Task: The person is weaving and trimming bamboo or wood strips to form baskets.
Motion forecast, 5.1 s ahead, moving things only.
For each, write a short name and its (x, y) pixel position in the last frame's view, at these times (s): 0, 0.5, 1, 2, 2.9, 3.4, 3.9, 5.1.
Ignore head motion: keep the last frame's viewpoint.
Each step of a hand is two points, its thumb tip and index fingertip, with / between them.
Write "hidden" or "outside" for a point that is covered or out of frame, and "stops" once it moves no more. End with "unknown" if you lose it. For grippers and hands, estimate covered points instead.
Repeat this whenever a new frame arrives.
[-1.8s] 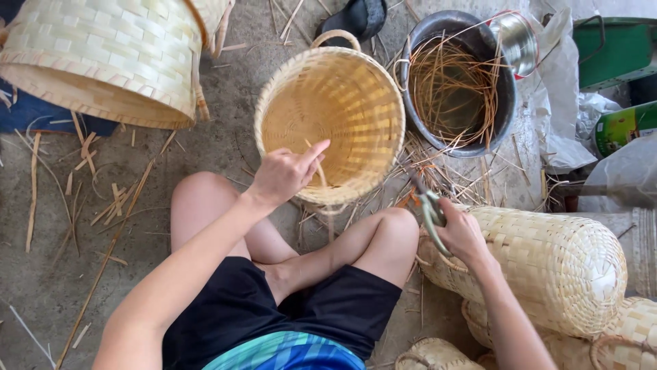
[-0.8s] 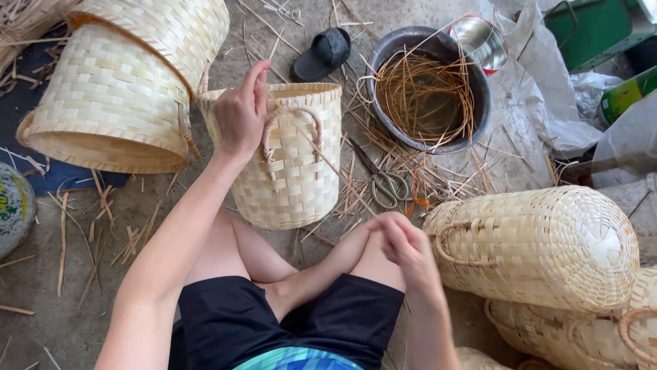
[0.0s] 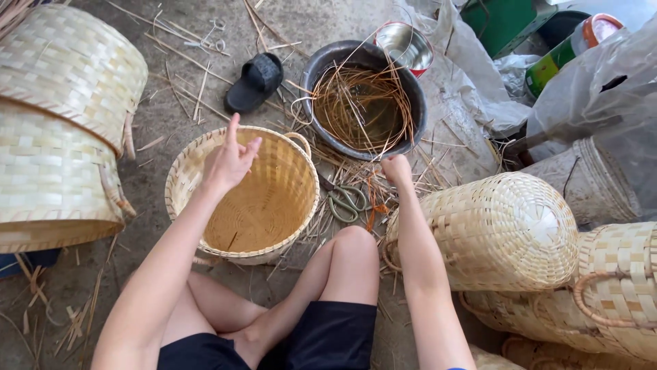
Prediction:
small woven bamboo basket with handles: (244, 195) (226, 233) (267, 214) (257, 212) (257, 274) (262, 276) (264, 276) (243, 233)
long thin bamboo binding strip: (364, 136) (372, 166) (394, 108) (349, 104) (172, 265) (176, 257) (137, 262) (369, 206)
left hand: (257, 141)/(232, 115) (264, 163)/(255, 172) (212, 208)/(220, 202) (209, 200)/(220, 195) (226, 224)/(219, 205) (246, 229)/(244, 210) (252, 226)/(248, 211) (239, 224)/(242, 229)
right hand: (383, 162)/(383, 169) (370, 223)/(362, 222) (321, 182)/(316, 182) (289, 163)/(287, 164) (261, 221)/(271, 210) (261, 221)/(268, 209) (262, 220)/(276, 210) (352, 217)/(339, 211)

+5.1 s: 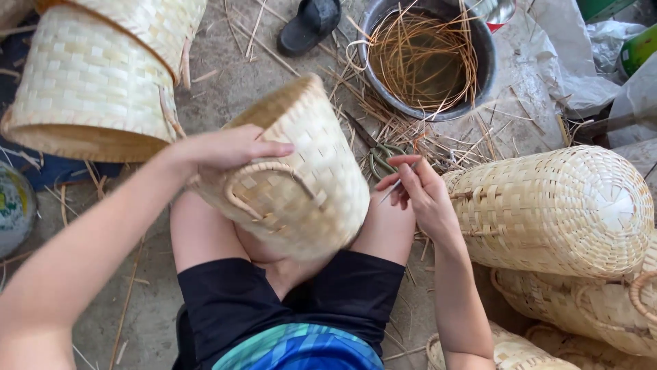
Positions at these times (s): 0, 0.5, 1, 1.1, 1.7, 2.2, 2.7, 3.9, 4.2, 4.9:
small woven bamboo basket with handles: (287, 170) (294, 155) (297, 155) (298, 156) (295, 159) (299, 152) (291, 154) (311, 164) stops
long thin bamboo binding strip: (421, 159) (429, 79) (202, 146) (161, 158) (326, 76) (344, 47) (314, 73) (304, 138) (299, 142) (300, 148)
left hand: (290, 153)/(289, 163) (263, 143)/(273, 141) (266, 145)/(275, 144) (264, 147)/(276, 146) (295, 136)/(311, 133) (300, 133)/(315, 131) (285, 124)/(302, 122) (273, 147)/(281, 150) (268, 149)/(276, 152) (271, 149)/(283, 154)
right hand: (402, 167)/(387, 160) (322, 135)/(321, 131) (289, 144)/(287, 137) (290, 148)/(288, 141) (308, 205)/(312, 189) (310, 170)/(312, 158) (301, 199)/(298, 198) (303, 163)/(301, 159) (297, 164)/(302, 158) (294, 165)/(296, 160)

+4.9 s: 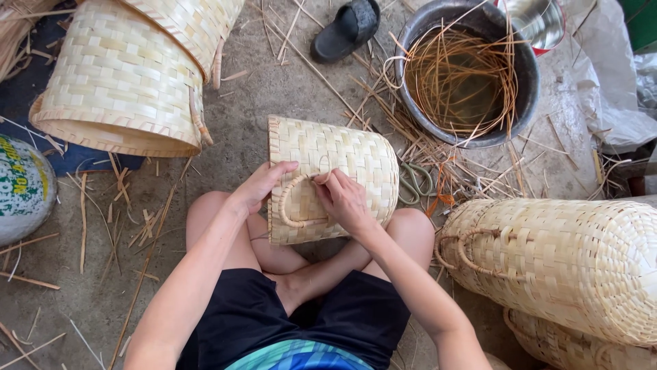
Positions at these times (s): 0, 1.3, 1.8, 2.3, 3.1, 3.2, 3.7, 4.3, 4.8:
small woven bamboo basket with handles: (331, 180) (322, 162) (294, 192) (306, 178) (301, 183) (292, 190) (332, 168) (322, 179) (320, 180)
long thin bamboo binding strip: (324, 166) hidden (496, 306) (319, 143) (314, 146) hidden hidden hidden hidden
left hand: (294, 163)/(305, 167) (321, 204)/(324, 184) (307, 119)/(315, 118) (309, 91)/(311, 92) (310, 108)/(321, 117) (304, 115)/(319, 121) (305, 180)/(319, 179) (312, 169)/(321, 178) (305, 156)/(320, 167)
right hand: (317, 184)/(319, 179) (318, 231)/(314, 222) (461, 276)/(448, 266) (322, 148)/(313, 154) (322, 139)/(316, 140) (317, 166)/(316, 157) (329, 210)/(330, 199) (321, 206)/(326, 199) (309, 213)/(312, 205)

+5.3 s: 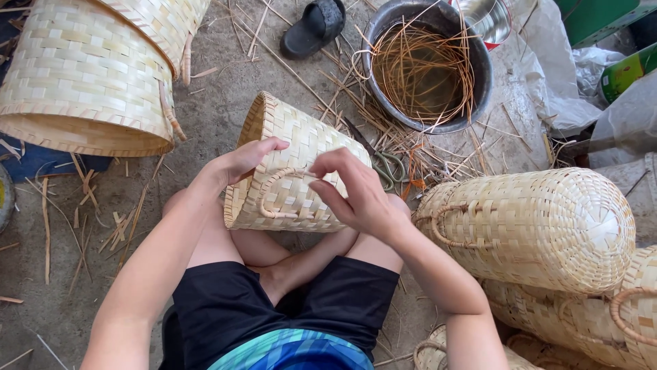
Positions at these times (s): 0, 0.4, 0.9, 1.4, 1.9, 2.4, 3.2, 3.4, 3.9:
small woven bamboo basket with handles: (298, 164) (299, 167) (299, 170) (311, 174) (311, 162) (284, 176) (287, 173) (286, 173) (308, 228)
long thin bamboo binding strip: (313, 176) (265, 137) (248, 160) (369, 217) (444, 210) (292, 283) (292, 275) (290, 287) (267, 356)
left hand: (286, 145)/(297, 159) (291, 151)/(299, 160) (295, 156)/(301, 165) (308, 168)/(310, 173) (311, 167)/(314, 174) (275, 169)/(277, 174) (285, 172)/(286, 181) (297, 180)/(291, 185) (334, 221)/(316, 208)
right hand: (309, 187)/(313, 168) (297, 166)/(299, 155) (300, 188)/(296, 173) (436, 218)/(437, 221) (578, 219)/(557, 216) (326, 207)/(330, 225) (308, 186)/(307, 198) (328, 174)/(337, 178) (320, 209)/(313, 215)

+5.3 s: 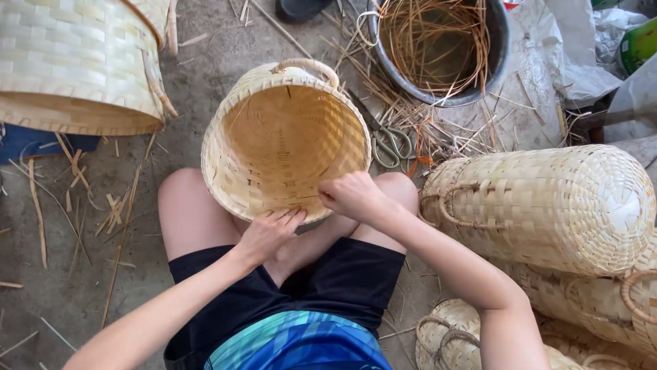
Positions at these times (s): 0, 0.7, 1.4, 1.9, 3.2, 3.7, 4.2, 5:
small woven bamboo basket with handles: (287, 144) (294, 142) (267, 89) (256, 83) (292, 156) (289, 158) (283, 122) (295, 138)
long thin bamboo binding strip: (323, 170) (256, 123) (304, 161) (294, 149) (287, 231) (296, 231) (313, 213) (303, 194)
left hand: (290, 227)/(302, 209) (296, 225)/(305, 212) (296, 138)/(291, 132) (270, 115)/(258, 129) (288, 139)/(290, 136) (294, 150)/(294, 141) (303, 199)/(302, 193) (308, 219)/(300, 203)
right hand: (322, 192)/(326, 190) (306, 201)/(307, 199) (317, 177)/(324, 186) (324, 182)/(316, 179) (320, 214)/(306, 197) (315, 196)/(304, 183) (320, 180)/(319, 171) (303, 190)/(301, 186)

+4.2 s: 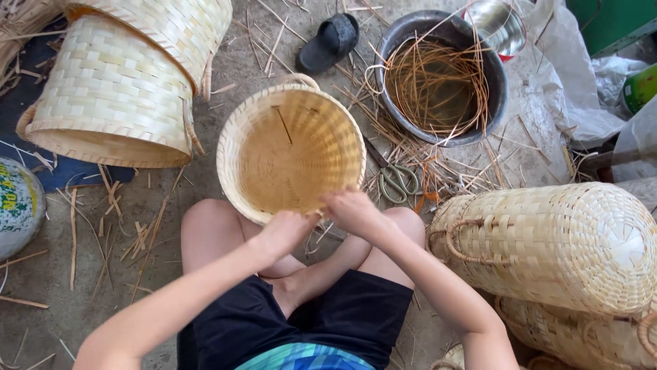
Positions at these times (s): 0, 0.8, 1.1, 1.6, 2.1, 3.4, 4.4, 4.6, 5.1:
small woven bamboo basket with handles: (292, 154) (301, 169) (300, 168) (302, 189) (297, 187) (311, 161) (321, 171) (321, 173) (272, 135)
long thin bamboo binding strip: (316, 238) (308, 220) (311, 218) (316, 215) (309, 212) (266, 165) (331, 199) (331, 197) (296, 186)
left hand: (308, 225)/(307, 220) (312, 245)/(305, 228) (310, 248)/(306, 231) (311, 269)/(303, 253) (317, 242)/(318, 236) (308, 186)/(308, 190) (315, 189)/(316, 191) (313, 191)/(315, 192) (304, 213)/(299, 211)
right hand: (324, 206)/(323, 198) (308, 216)/(306, 212) (313, 207)/(311, 201) (310, 212)/(312, 212) (315, 218)/(316, 218) (334, 208)/(336, 199) (327, 207)/(329, 203) (328, 202)/(332, 201) (339, 203)/(342, 197)

